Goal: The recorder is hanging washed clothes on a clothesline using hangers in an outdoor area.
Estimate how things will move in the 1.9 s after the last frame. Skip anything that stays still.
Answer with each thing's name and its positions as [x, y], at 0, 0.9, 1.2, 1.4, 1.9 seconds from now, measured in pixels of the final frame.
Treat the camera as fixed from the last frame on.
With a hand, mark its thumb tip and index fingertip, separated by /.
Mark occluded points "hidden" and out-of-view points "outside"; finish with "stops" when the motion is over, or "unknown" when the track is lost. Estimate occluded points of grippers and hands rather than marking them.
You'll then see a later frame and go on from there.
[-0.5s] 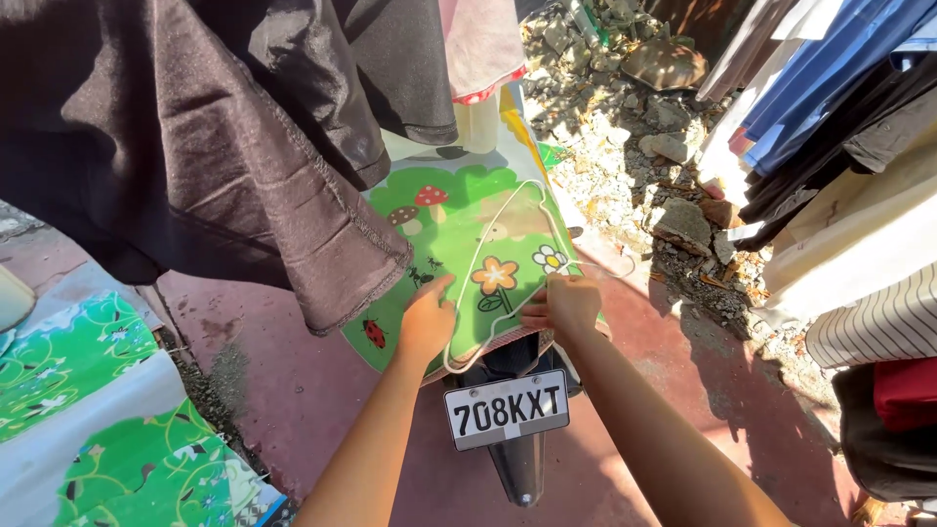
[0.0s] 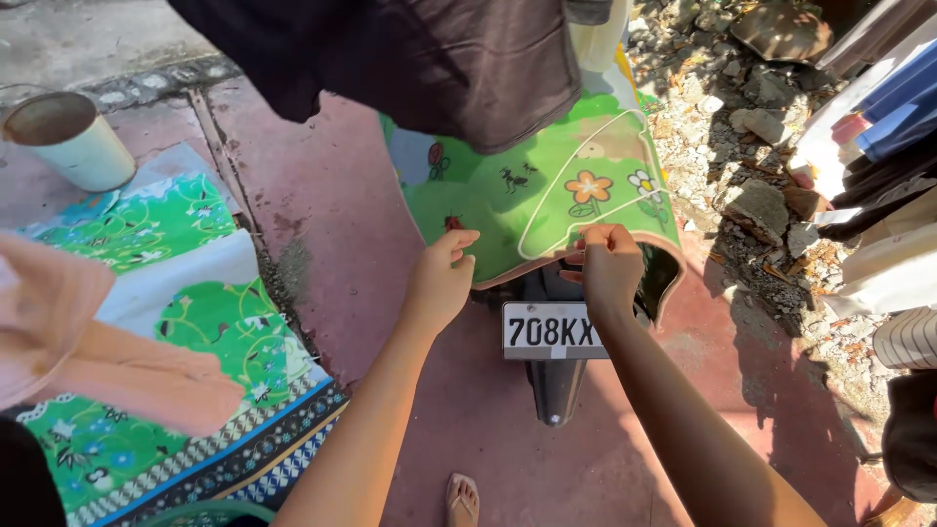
left hand: [469, 258]/[475, 232] outside outside outside outside
right hand: [592, 232]/[582, 233] outside outside outside outside

